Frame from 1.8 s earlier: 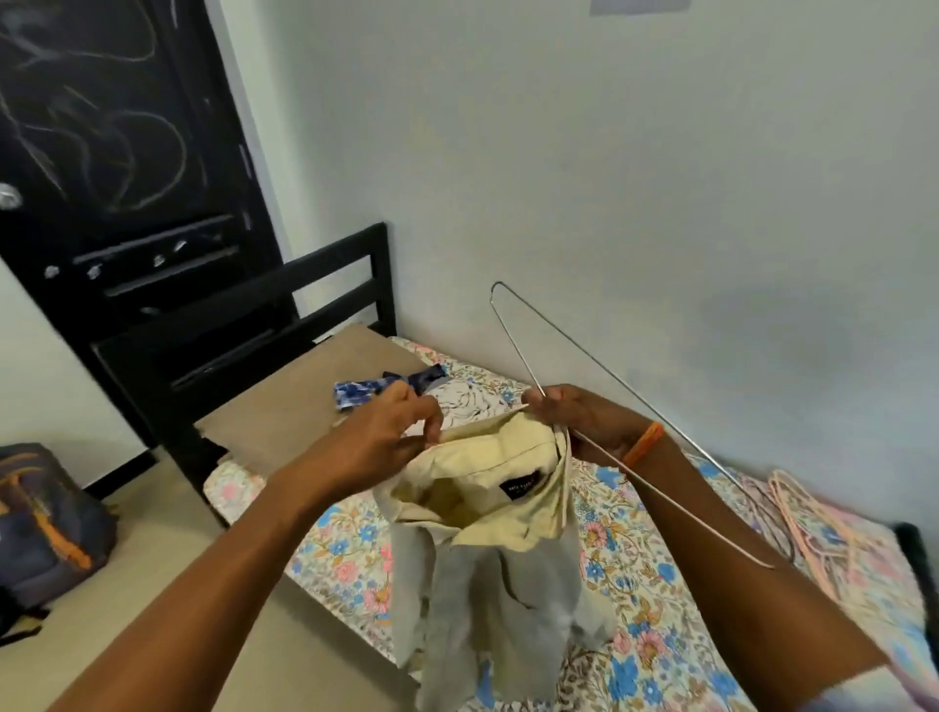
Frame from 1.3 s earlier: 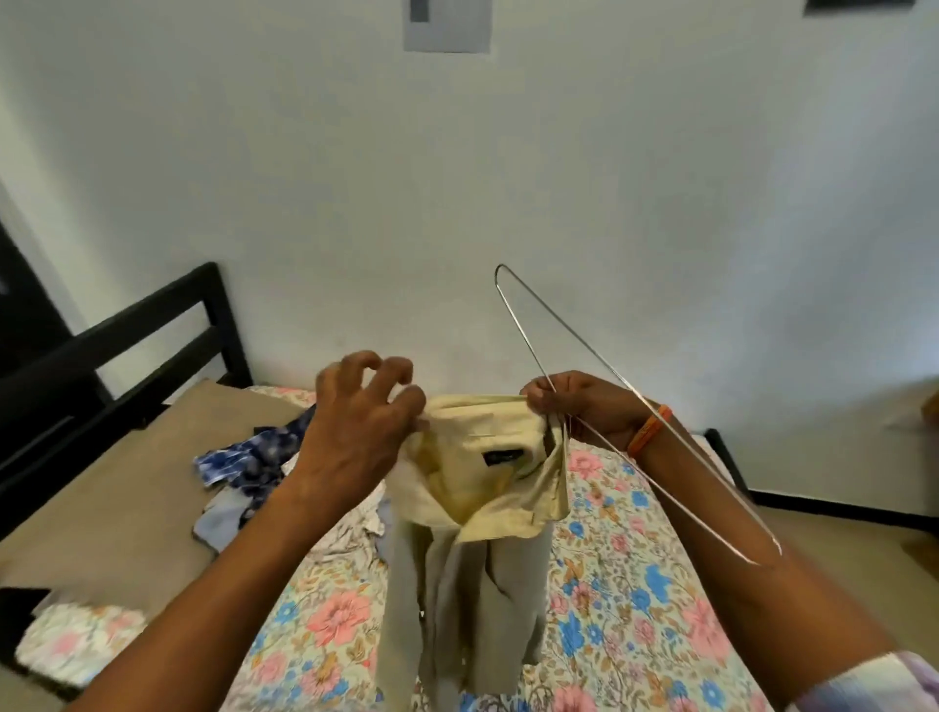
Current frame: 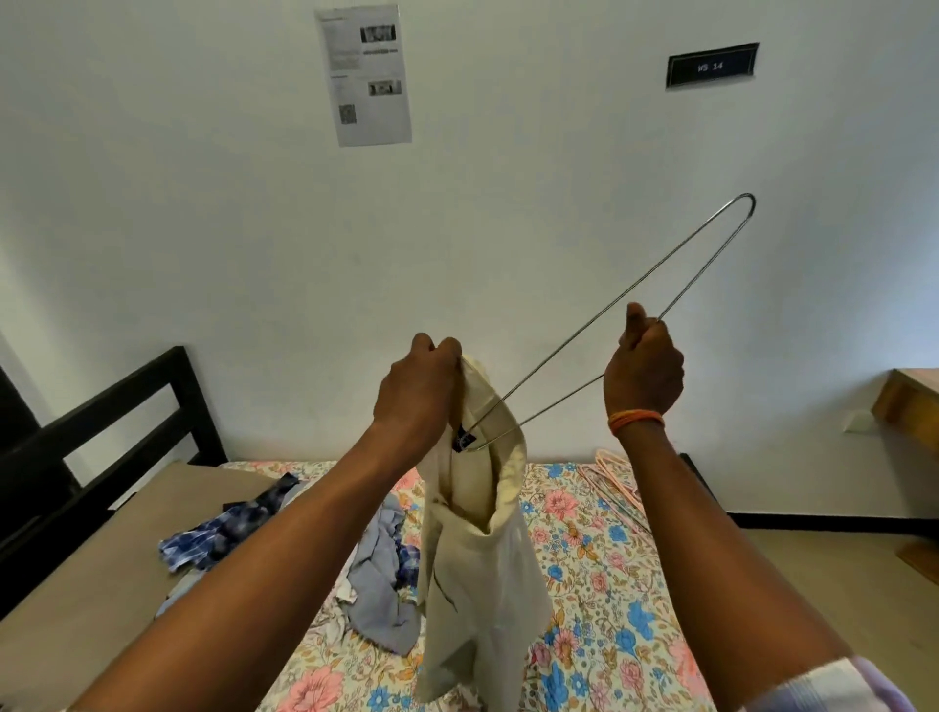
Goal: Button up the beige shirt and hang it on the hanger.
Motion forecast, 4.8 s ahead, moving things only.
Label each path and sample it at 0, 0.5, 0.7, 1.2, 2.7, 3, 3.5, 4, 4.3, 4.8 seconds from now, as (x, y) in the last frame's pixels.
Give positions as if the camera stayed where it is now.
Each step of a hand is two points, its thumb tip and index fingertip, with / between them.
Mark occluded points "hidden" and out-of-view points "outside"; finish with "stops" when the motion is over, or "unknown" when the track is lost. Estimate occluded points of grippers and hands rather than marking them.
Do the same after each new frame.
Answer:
beige shirt: (477, 551) (464, 530) (476, 539) (481, 569) (552, 495) (576, 515) (608, 505) (641, 498) (629, 506) (626, 524)
silver wire hanger: (609, 345) (462, 403) (482, 471) (510, 493) (562, 359) (568, 372) (598, 373) (612, 365) (621, 360) (632, 410)
left hand: (436, 371)/(446, 357) (418, 317)/(417, 330) (415, 309)/(408, 316) (506, 361)/(511, 362) (513, 506)/(523, 485) (517, 482)/(477, 477) (504, 313)/(494, 320) (549, 293)/(546, 295) (526, 276)/(545, 270) (583, 354)/(583, 326)
right hand: (637, 308)/(629, 341) (484, 411)/(510, 391) (502, 470)/(505, 408) (483, 451)/(494, 369) (530, 298)/(570, 276) (523, 303)/(578, 300) (568, 329)/(614, 311) (589, 299)/(630, 293) (592, 385)/(572, 280) (572, 373)/(578, 302)

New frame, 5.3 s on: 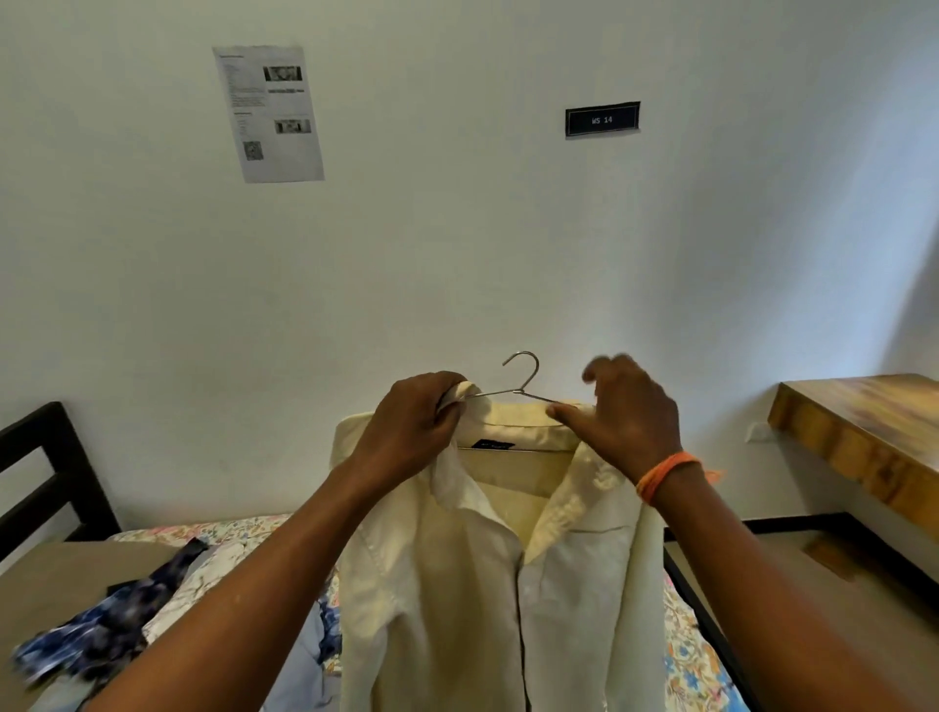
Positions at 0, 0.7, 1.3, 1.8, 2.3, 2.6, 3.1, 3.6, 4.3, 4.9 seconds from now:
beige shirt: (506, 573) (526, 553) (495, 564) (473, 533) (466, 531) (488, 559) (482, 613) (460, 618) (461, 612) (458, 602)
silver wire hanger: (518, 411) (535, 401) (514, 392) (494, 331) (481, 327) (490, 365) (453, 465) (445, 447) (441, 438) (440, 448)
left hand: (459, 398)/(471, 388) (468, 401)/(473, 372) (446, 385)/(466, 368) (418, 448)/(399, 438) (462, 467)/(465, 463) (486, 490)/(499, 500) (457, 520)/(459, 543) (446, 519)/(464, 527) (442, 518)/(453, 523) (437, 512)/(447, 518)
right hand: (547, 395)/(581, 377) (636, 370)/(633, 357) (568, 431)/(555, 394) (526, 351)/(548, 373) (516, 346)/(530, 366) (521, 371)/(528, 381) (463, 548)/(476, 539) (460, 516)/(460, 523) (446, 538)/(457, 531) (461, 504)/(455, 502)

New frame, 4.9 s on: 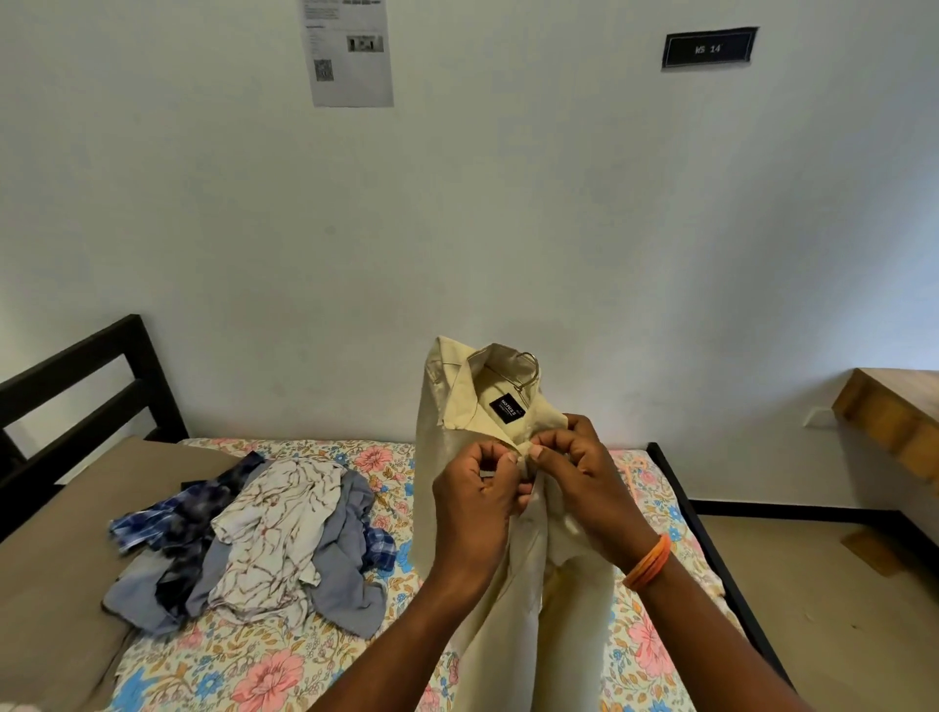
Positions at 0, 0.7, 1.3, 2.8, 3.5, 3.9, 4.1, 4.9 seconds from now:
beige shirt: (525, 536) (517, 542) (516, 534) (526, 540) (539, 540) (567, 547) (594, 536) (633, 528)
silver wire hanger: (516, 389) (520, 398) (551, 384) (569, 393) (571, 393) (557, 382) (575, 375) (631, 369)
left hand: (511, 450)/(520, 457) (496, 459)/(502, 466) (496, 453)/(506, 462) (508, 457)/(523, 458) (507, 461)/(518, 477) (520, 501)/(506, 509) (554, 420)/(530, 419) (619, 318)/(618, 325)
right hand: (532, 446)/(526, 444) (509, 459)/(514, 457) (506, 455)/(512, 453) (509, 463)/(519, 459) (548, 444)/(545, 441) (570, 415)/(591, 354) (586, 410)/(598, 350) (678, 403)/(696, 431)

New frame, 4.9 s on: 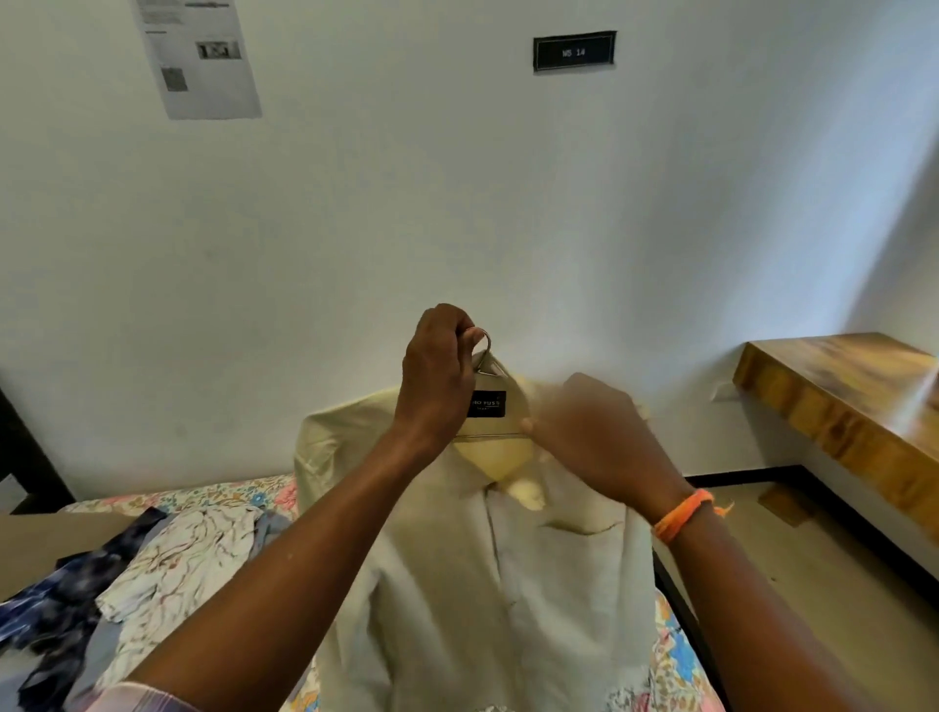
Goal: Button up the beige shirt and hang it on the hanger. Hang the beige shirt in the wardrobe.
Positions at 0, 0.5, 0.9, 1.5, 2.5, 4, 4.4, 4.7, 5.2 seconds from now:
beige shirt: (491, 558) (517, 558) (622, 655) outside hidden hidden hidden hidden hidden
silver wire hanger: (484, 385) (583, 393) (845, 524) hidden hidden hidden hidden hidden hidden
left hand: (467, 331)/(465, 339) (577, 312)/(557, 313) (534, 456)/(517, 398) outside unknown
right hand: (529, 416)/(552, 442) (573, 352)/(565, 329) (817, 432)/(803, 438) unknown

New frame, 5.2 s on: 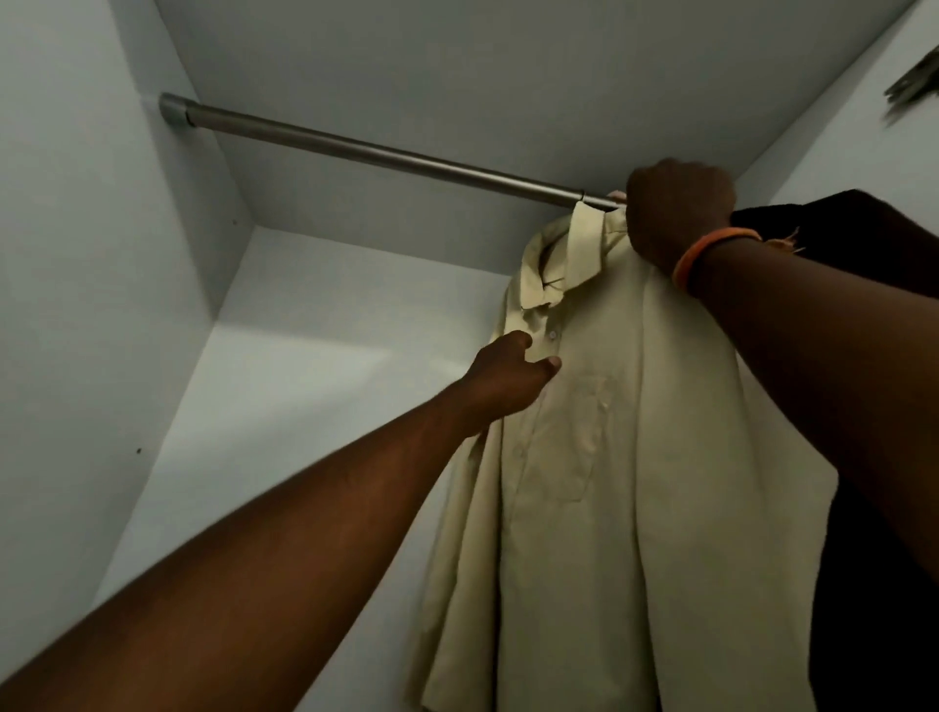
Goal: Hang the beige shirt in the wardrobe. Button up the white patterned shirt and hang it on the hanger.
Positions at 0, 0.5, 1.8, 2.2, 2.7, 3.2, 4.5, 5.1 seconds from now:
beige shirt: (602, 462) (663, 548) hidden hidden hidden hidden hidden hidden
left hand: (559, 352)/(528, 331) (618, 402)/(578, 384) unknown
right hand: (654, 201)/(652, 197) (637, 370)/(659, 317) unknown

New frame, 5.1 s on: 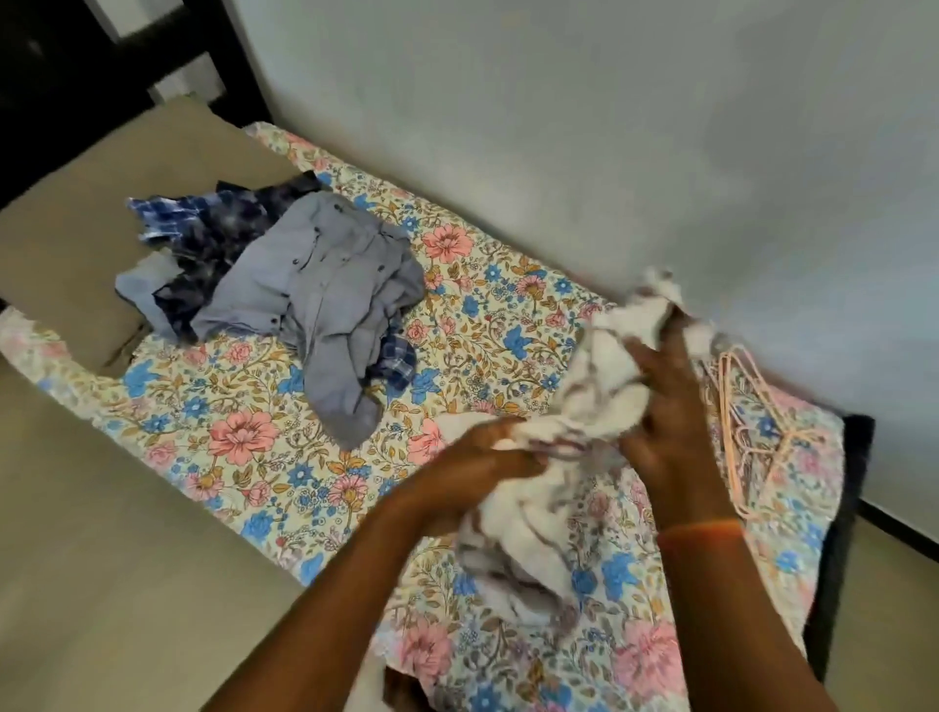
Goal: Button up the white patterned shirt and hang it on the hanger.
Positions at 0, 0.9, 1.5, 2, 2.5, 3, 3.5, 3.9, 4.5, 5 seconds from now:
white patterned shirt: (565, 440) (426, 436) (443, 432) (448, 444) (444, 459) (448, 456) (458, 465) (450, 451) (453, 463) (448, 456)
left hand: (544, 476)/(549, 448) (465, 546)/(454, 524) (474, 493)/(468, 495) (493, 519)/(490, 521) (465, 518)/(466, 519) (531, 539)/(533, 545) (508, 512)/(508, 517) (505, 504)/(502, 507) (508, 502)/(511, 508) (468, 508)/(464, 508)
right hand: (621, 342)/(635, 302) (457, 483)/(486, 449) (466, 481)/(481, 452) (551, 474)/(567, 455) (530, 451)/(528, 448) (517, 507)/(520, 505) (535, 519)/(562, 523) (524, 495)/(533, 498) (537, 487)/(533, 495) (536, 479)/(533, 474)

